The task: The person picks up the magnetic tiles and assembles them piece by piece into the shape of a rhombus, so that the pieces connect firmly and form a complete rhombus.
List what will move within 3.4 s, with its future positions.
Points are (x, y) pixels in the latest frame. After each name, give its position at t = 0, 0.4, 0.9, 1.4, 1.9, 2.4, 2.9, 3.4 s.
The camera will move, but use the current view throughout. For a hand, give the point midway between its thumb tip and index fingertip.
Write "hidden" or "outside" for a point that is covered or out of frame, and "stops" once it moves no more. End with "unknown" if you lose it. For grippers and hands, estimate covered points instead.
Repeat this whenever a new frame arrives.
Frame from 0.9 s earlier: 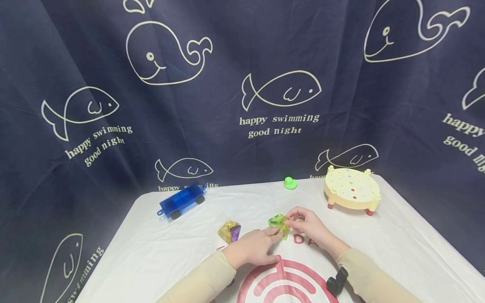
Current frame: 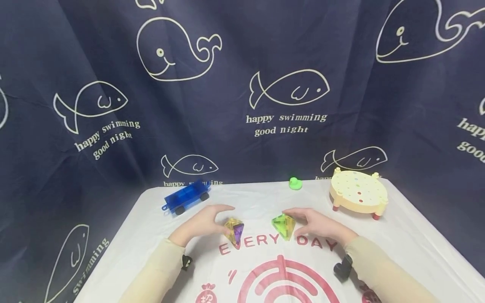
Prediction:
yellow and purple magnetic tile pyramid: (234, 231) (235, 231) (249, 228) (258, 227) stops
yellow and green magnetic tile pyramid: (284, 226) (286, 226) (283, 227) (277, 227) stops
left hand: (237, 221) (236, 231) (253, 230) (261, 229) stops
right hand: (293, 225) (290, 226) (291, 227) (285, 227) (284, 227) (284, 226) stops

